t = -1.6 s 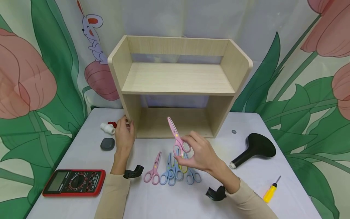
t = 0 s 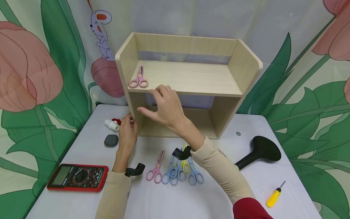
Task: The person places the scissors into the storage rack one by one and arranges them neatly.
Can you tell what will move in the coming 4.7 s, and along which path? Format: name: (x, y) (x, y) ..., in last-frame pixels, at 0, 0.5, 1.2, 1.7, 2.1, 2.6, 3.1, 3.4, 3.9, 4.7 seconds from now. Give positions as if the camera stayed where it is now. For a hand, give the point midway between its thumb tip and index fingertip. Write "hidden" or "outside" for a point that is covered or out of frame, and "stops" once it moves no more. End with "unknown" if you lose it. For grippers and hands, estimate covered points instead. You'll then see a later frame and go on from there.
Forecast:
blue scissors: (179, 168) (179, 168) (179, 168) (173, 160) (173, 158) (164, 150) (164, 95) (162, 81) (157, 81) (157, 81)
right hand: (145, 101) (169, 142) (178, 171) (179, 165) (176, 167) (170, 159) (170, 105) (167, 92) (160, 89) (170, 115)

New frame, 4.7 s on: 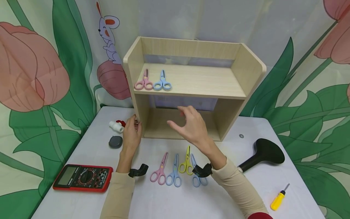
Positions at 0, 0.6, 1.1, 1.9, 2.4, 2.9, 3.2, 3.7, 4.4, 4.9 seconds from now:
yellow scissors: (187, 162) (187, 162) (187, 160) (181, 139) (185, 89) (180, 83) stops
blue scissors: (197, 173) (197, 173) (197, 173) (197, 173) (197, 173) (197, 173) (197, 173) (197, 173) (198, 173) (192, 150)
right hand: (175, 116) (188, 162) (186, 168) (182, 147) (186, 96) (180, 88) (187, 93) (194, 145) (199, 181) (193, 158)

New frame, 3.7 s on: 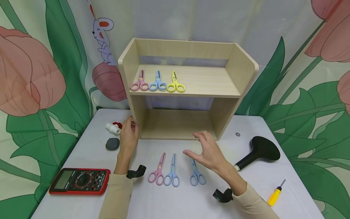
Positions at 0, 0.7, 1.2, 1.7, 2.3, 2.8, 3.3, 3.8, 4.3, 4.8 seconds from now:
blue scissors: (196, 173) (195, 171) (188, 149) (197, 92) (192, 84) stops
blue scissors: (172, 173) (172, 173) (172, 173) (172, 173) (172, 173) (172, 173) (172, 173) (174, 170) (175, 164) (185, 130)
right hand: (191, 144) (196, 179) (190, 157) (198, 100) (193, 88) (188, 120) (175, 167) (176, 174) (178, 170) (187, 138)

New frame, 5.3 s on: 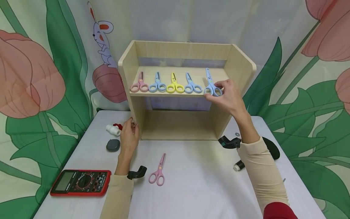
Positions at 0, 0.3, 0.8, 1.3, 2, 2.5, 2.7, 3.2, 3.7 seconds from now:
pink scissors: (159, 172) (159, 172) (159, 172) (159, 172) (163, 166) (161, 164) (161, 163) (184, 131) (224, 92)
right hand: (213, 91) (211, 89) (202, 100) (165, 152) (167, 170) (165, 172) (165, 171) (184, 140) (224, 99)

